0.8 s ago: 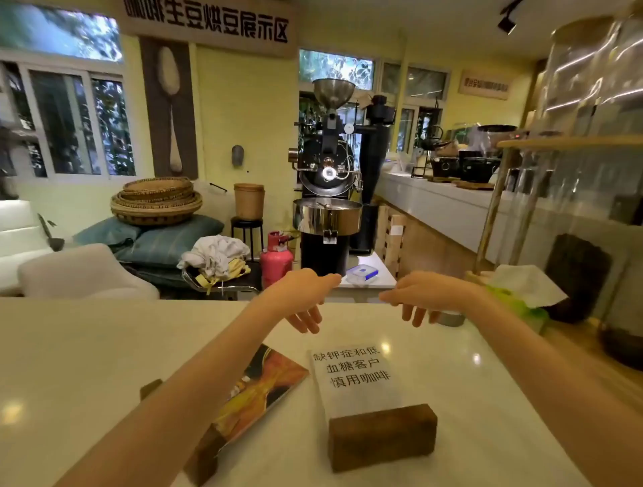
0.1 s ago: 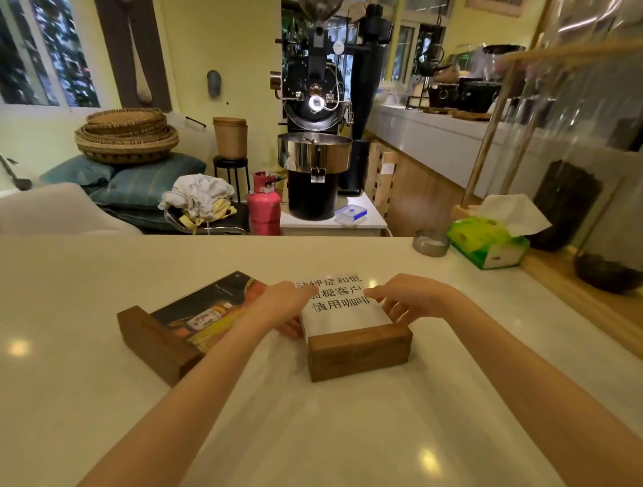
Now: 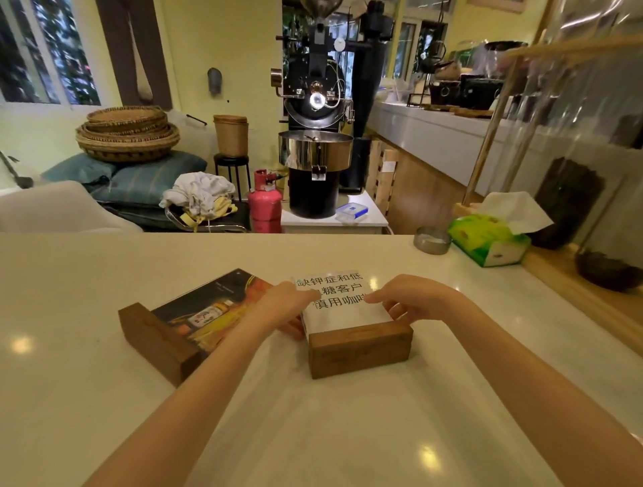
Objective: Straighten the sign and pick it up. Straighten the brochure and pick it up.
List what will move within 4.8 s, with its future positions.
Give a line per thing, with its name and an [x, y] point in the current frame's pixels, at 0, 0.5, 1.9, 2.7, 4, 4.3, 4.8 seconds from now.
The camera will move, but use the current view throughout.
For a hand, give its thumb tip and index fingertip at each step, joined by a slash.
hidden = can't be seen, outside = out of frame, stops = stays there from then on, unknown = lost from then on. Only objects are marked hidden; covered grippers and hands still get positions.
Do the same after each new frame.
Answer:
white text sign with wooden base: [347, 316] [348, 315] [361, 273] stops
black and orange brochure with wooden base: [198, 320] [198, 320] [198, 320] [188, 325] [207, 266] [215, 272] [226, 272]
left hand: [322, 294]/[301, 300] [325, 322]/[312, 300] [326, 284]/[316, 256] [212, 281]/[209, 280] [217, 264]/[214, 259] [224, 268]/[221, 262] [242, 283]/[222, 250]
right hand: [360, 300]/[372, 302] [366, 312]/[370, 302] [377, 286]/[403, 266] [253, 316]/[255, 331] [259, 290]/[267, 287] [268, 296]/[275, 289] [302, 293]/[305, 282]

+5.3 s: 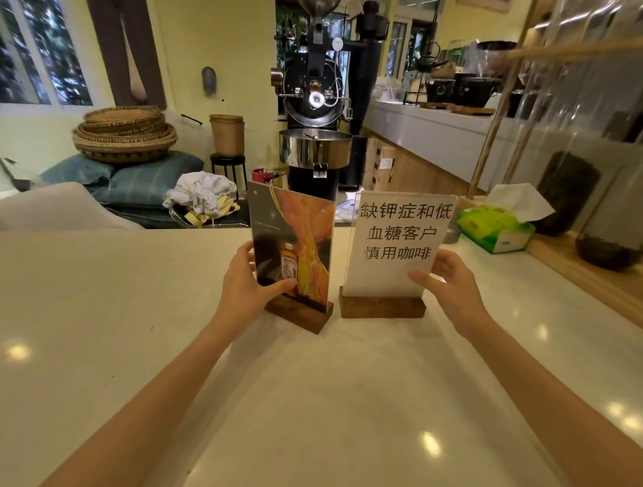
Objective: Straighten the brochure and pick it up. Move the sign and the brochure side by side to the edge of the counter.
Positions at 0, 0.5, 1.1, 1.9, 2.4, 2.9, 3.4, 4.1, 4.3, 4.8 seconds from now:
white text sign with wooden base: [396, 256] [414, 260] [523, 266] [635, 276] outside stops
black and orange brochure with wooden base: [292, 255] [310, 249] [433, 236] [545, 231] [571, 228] [578, 228] [594, 225] [588, 223] [587, 222] [592, 222]
left hand: [296, 278]/[260, 239] [312, 271]/[281, 236] [428, 258]/[399, 225] [534, 248]/[507, 218] [564, 246]/[534, 218] [574, 245]/[542, 218] [598, 233]/[566, 210] [557, 274]/[549, 260] [560, 275]/[547, 258] [567, 274]/[553, 260]
right hand: [409, 271]/[423, 251] [426, 276]/[424, 251] [543, 284]/[543, 258] outside outside outside outside [599, 199]/[602, 198] [598, 199]/[601, 196] [600, 195]/[606, 195]

